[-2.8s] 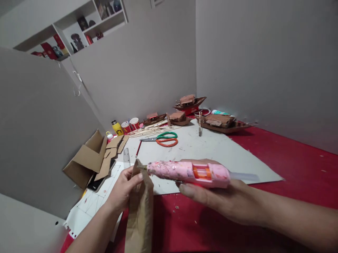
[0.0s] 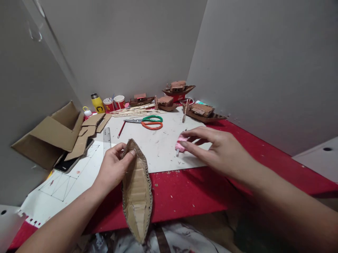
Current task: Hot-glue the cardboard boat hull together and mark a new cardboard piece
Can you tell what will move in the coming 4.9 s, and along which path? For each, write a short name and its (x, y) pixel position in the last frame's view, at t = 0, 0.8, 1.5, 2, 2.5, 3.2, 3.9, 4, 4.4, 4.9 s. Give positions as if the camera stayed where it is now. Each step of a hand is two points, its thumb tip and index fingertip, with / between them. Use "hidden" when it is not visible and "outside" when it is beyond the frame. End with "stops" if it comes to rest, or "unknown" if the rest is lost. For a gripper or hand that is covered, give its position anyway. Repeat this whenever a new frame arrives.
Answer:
cardboard boat hull: (137, 191) (143, 203) (146, 206) (148, 205) (147, 198) (133, 194) (124, 178) (120, 172) (110, 162) (107, 158)
pink hot glue gun: (182, 144) (191, 148) stops
left hand: (139, 152)/(135, 152) (134, 156)/(133, 155) (135, 160)/(136, 158) (133, 153)/(137, 155) unknown
right hand: (183, 142)/(180, 138) (142, 154)/(137, 155) (145, 156)/(139, 161) (145, 152)/(140, 157) (147, 147)/(141, 150) (146, 150)/(141, 147) (139, 157)/(135, 147) (139, 156)/(135, 149) (136, 163)/(131, 160) (129, 178)/(130, 185)

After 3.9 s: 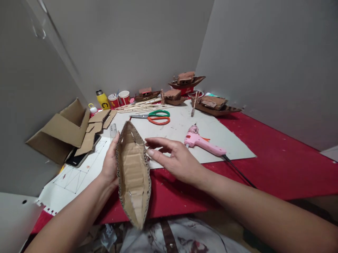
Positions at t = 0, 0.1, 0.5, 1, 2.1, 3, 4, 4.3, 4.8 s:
cardboard boat hull: (133, 172) (128, 166) (118, 157) (116, 153) (137, 145) (153, 142) (150, 147) stops
left hand: (121, 132)/(139, 142) (113, 129)/(133, 138) (95, 127)/(118, 131) (83, 135)/(104, 129) (147, 151)/(150, 144) (124, 136)/(121, 132) (136, 151)/(139, 134) (133, 152)/(139, 133) (129, 152)/(140, 133)
right hand: (147, 151)/(143, 142) (148, 151)/(143, 144) (145, 158)/(139, 155) (138, 173)/(139, 180) (151, 149)/(149, 150) (160, 140)/(155, 140) (151, 148)/(146, 152) (152, 147)/(148, 152) (154, 146)/(151, 149)

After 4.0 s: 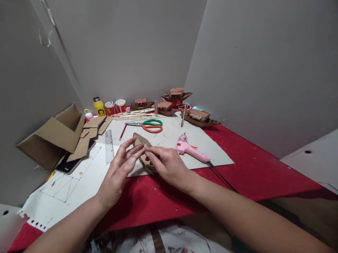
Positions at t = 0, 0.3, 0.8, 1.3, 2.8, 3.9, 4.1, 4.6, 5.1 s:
cardboard boat hull: (145, 153) (145, 153) (145, 153) (145, 153) (148, 160) (153, 165) (152, 167) (155, 166) (155, 166)
left hand: (134, 156)/(137, 140) (132, 156)/(137, 139) (128, 156)/(138, 139) (125, 151)/(138, 139) (141, 140)/(145, 139) (144, 151)/(145, 156) (144, 150)/(143, 155) (140, 152)/(140, 157) (140, 153)/(138, 158)
right hand: (147, 154)/(141, 157) (148, 152)/(144, 157) (150, 152)/(147, 155) (150, 153)/(149, 159) (203, 134)/(201, 137) (151, 153)/(155, 155) (154, 154)/(155, 157) (148, 154)/(149, 155) (147, 154)/(148, 155)

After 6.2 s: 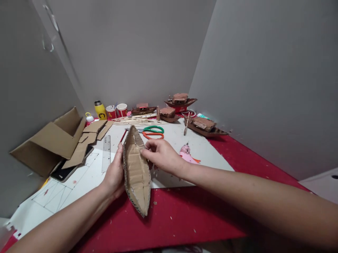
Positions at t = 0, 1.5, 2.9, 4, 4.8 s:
cardboard boat hull: (137, 171) (129, 187) (132, 188) (133, 177) (139, 184)
left hand: (125, 144)/(143, 147) (126, 146)/(134, 145) (133, 158)/(136, 160) (125, 144)/(133, 148) (135, 159)/(135, 155)
right hand: (142, 153)/(145, 156) (133, 153)/(130, 154) (137, 159)/(138, 160) (138, 154)/(136, 153) (137, 159)/(136, 158)

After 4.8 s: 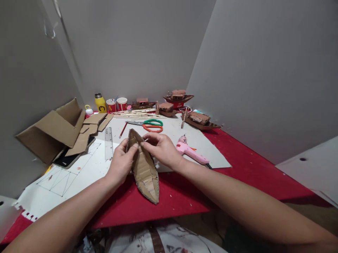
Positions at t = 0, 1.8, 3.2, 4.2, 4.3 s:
cardboard boat hull: (144, 167) (100, 172) (109, 175) (126, 174) (130, 169)
pink hot glue gun: (190, 152) hidden (197, 155) (181, 147) (181, 147)
left hand: (140, 144)/(139, 141) (122, 144)/(132, 147) (131, 152)/(127, 168) (133, 139)/(133, 147) (133, 139)/(130, 142)

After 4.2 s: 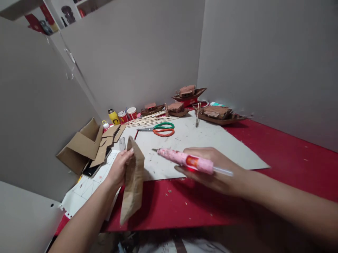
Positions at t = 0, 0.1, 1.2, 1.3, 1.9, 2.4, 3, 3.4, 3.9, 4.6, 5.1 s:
cardboard boat hull: (133, 181) (138, 176) (141, 178) (141, 178) (144, 180) (143, 178) (143, 184) (144, 186) (140, 165) (156, 155) (153, 155)
pink hot glue gun: (186, 152) (186, 151) (192, 160) stops
left hand: (135, 150)/(138, 156) (137, 149)/(137, 151) (140, 155)/(143, 155) (139, 154)/(143, 155) (140, 155)/(142, 155) (140, 155)/(141, 154) (139, 156)/(143, 154) (141, 157)/(144, 156) (129, 149)/(127, 145) (113, 146)/(109, 141) (151, 167)/(151, 162)

